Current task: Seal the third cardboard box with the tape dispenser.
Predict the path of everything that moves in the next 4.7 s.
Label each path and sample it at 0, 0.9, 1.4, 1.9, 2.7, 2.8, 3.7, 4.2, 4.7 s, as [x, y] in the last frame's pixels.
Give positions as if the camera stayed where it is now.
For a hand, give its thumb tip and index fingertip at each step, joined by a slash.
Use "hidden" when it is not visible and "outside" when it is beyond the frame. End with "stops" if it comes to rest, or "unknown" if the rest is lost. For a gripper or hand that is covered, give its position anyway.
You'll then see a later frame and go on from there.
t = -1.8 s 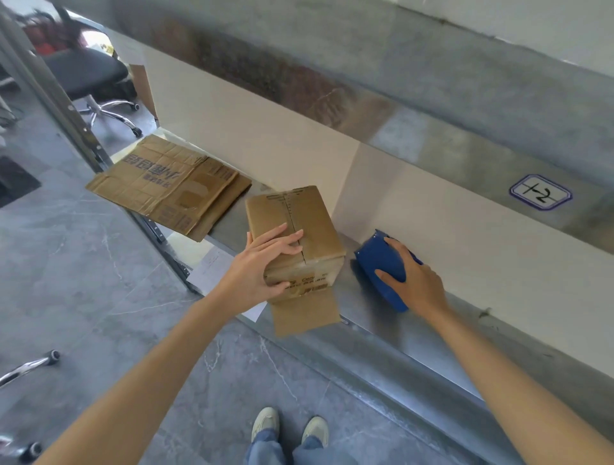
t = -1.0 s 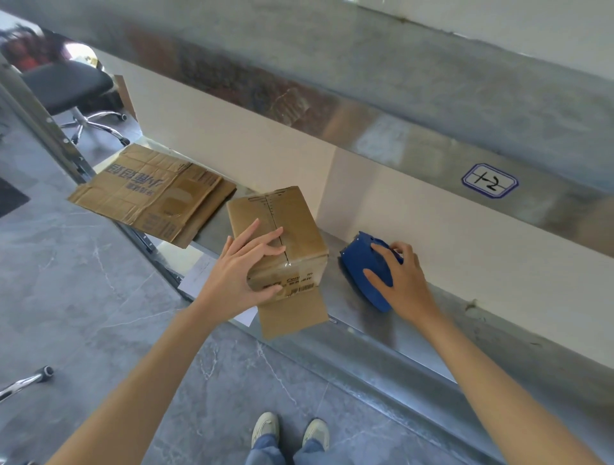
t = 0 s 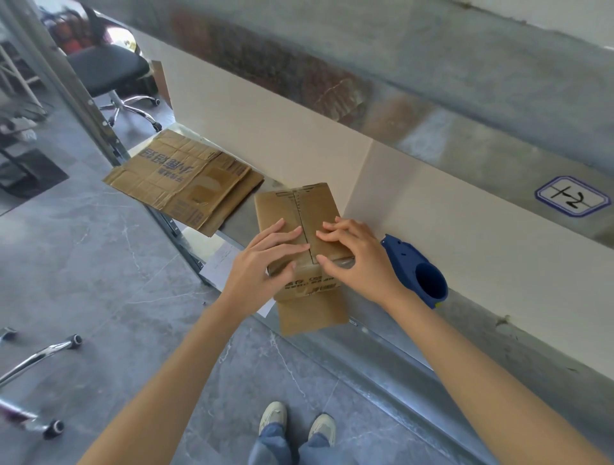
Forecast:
left hand: [291, 261]/[306, 246] [267, 265]/[292, 243] [267, 265]/[293, 240] [269, 263]/[289, 243] [294, 284]/[292, 240] [295, 283]/[292, 240] [314, 270]/[300, 229] [303, 254]/[294, 225] [305, 252]/[291, 228]
right hand: [319, 255]/[319, 235] [343, 251]/[331, 228] [347, 250]/[339, 219] [346, 244]/[334, 218] [336, 262]/[325, 231] [334, 263]/[326, 231] [307, 263]/[307, 218] [312, 237]/[320, 209] [320, 233]/[326, 212]

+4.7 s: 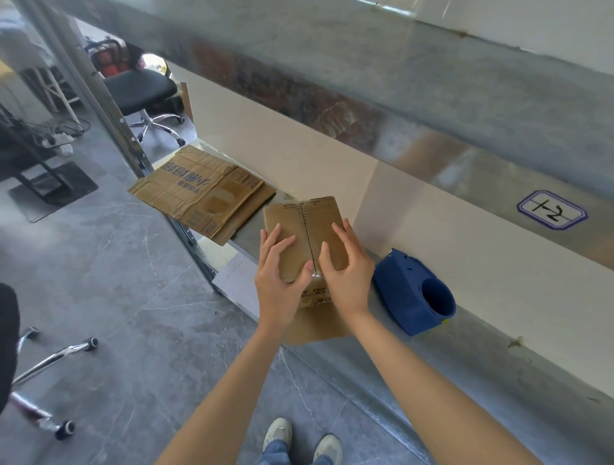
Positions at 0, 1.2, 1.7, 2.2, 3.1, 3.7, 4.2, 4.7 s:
small brown cardboard box: [308, 252] [291, 250] [285, 251] [273, 234] [257, 238] [252, 249] [230, 243] [234, 223]
left hand: [310, 262]/[296, 239] [291, 233]/[282, 202] [288, 232]/[280, 201] [281, 221]/[265, 193] [230, 250]/[253, 192] [239, 269]/[246, 223] [237, 276]/[231, 228] [264, 261]/[232, 221]
right hand: [324, 244]/[331, 224] [337, 240]/[335, 234] [323, 263]/[341, 250] [291, 248]/[337, 220] [298, 279]/[327, 226] [309, 274]/[344, 246] [297, 271]/[306, 229] [281, 221]/[298, 187]

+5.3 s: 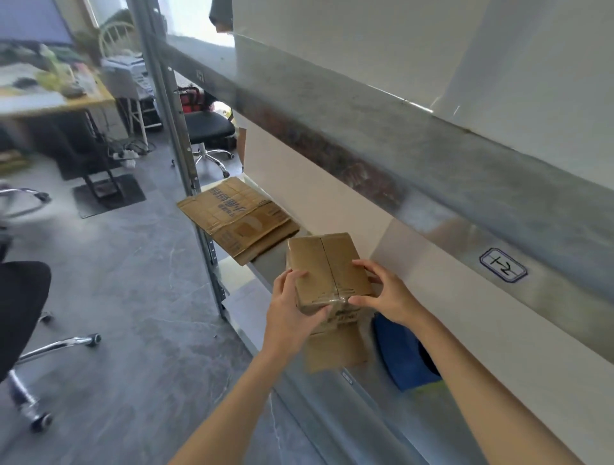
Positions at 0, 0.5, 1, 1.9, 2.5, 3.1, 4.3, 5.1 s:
blue tape dispenser: [405, 351] [405, 351] [400, 345] [403, 342] [415, 349] [381, 347] [353, 347] [387, 351]
left hand: [333, 308]/[310, 272] [322, 307]/[302, 263] [308, 320]/[295, 274] [293, 329]/[291, 277] [322, 310]/[326, 281] [324, 314]/[360, 306] [308, 301]/[329, 303] [293, 299]/[288, 296]
right hand: [347, 298]/[352, 261] [357, 296]/[369, 261] [405, 338]/[416, 323] [399, 356]/[412, 308] [410, 366]/[412, 319] [379, 374]/[376, 320] [355, 371]/[349, 314] [385, 370]/[376, 318]

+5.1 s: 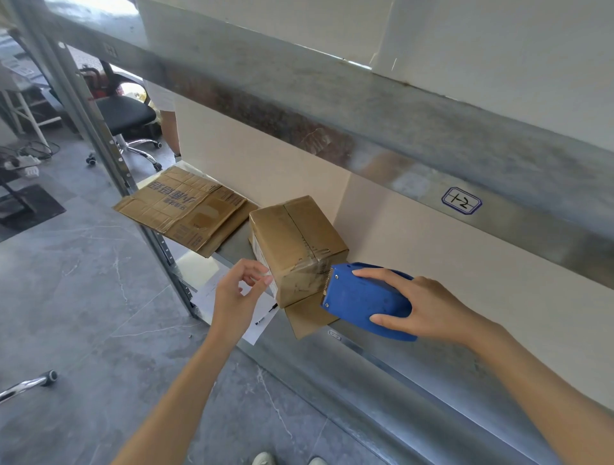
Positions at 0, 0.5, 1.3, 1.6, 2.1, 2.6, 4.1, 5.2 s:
blue tape dispenser: [369, 300] [353, 284] [348, 263] [345, 261] [340, 258] [348, 257] [391, 240] [377, 237]
left hand: [272, 276]/[267, 274] [282, 274]/[285, 257] [290, 273]/[289, 266] [291, 281]/[289, 267] [291, 286]/[288, 266] [312, 297]/[307, 256] [292, 297]/[295, 263] [291, 297]/[294, 262]
right hand: [371, 316]/[355, 274] [371, 315]/[356, 272] [377, 309]/[363, 265] [376, 307]/[362, 265] [376, 305]/[360, 263] [372, 300]/[358, 257] [391, 282]/[373, 250] [366, 284]/[351, 249]

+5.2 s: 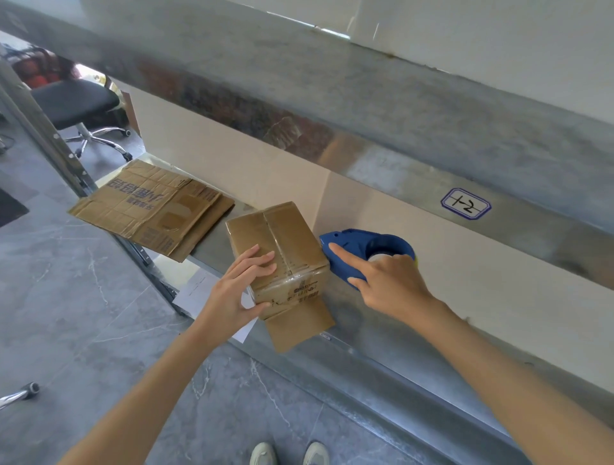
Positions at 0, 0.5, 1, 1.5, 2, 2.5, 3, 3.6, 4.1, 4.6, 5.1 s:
blue tape dispenser: [365, 256] [359, 290] [366, 293] [378, 302] stops
left hand: [275, 304]/[275, 265] [274, 302]/[274, 262] [273, 304]/[272, 263] [286, 302]/[274, 265] [283, 289]/[274, 267] [270, 282]/[274, 266] [256, 288]/[271, 263] [252, 291]/[272, 263] [250, 288]/[271, 264] [279, 291]/[273, 264] [270, 306]/[273, 259]
right hand: [355, 283]/[336, 247] [356, 291]/[358, 255] [357, 294]/[362, 262] [334, 278]/[339, 235] [312, 276]/[310, 249] [305, 263]/[313, 254] [319, 262]/[312, 249] [327, 258]/[314, 246] [323, 253]/[313, 246] [308, 275]/[305, 246] [329, 278]/[308, 242]

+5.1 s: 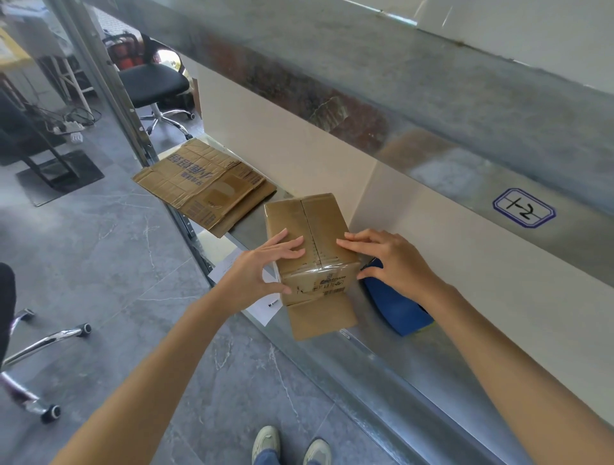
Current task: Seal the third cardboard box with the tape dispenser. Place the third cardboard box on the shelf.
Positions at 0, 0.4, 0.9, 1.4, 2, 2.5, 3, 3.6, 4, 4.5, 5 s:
small brown cardboard box: [311, 249] [311, 249] [311, 249] [311, 249] [311, 250] [310, 246] [305, 245] [289, 232] [287, 229] [292, 232] [292, 232]
left hand: [294, 292]/[304, 247] [303, 289]/[303, 250] [311, 278]/[304, 251] [305, 265]/[304, 254] [300, 266]/[299, 246] [290, 250]/[285, 221] [282, 231]/[294, 196] [264, 238]/[262, 196] [279, 233]/[268, 196] [283, 229]/[284, 185] [283, 230]/[283, 187]
right hand: [357, 276]/[341, 235] [338, 284]/[337, 241] [322, 272]/[336, 248] [320, 260]/[337, 244] [340, 251]/[336, 240] [335, 254]/[340, 227] [338, 253]/[348, 231] [327, 233]/[342, 219] [298, 228]/[340, 217] stops

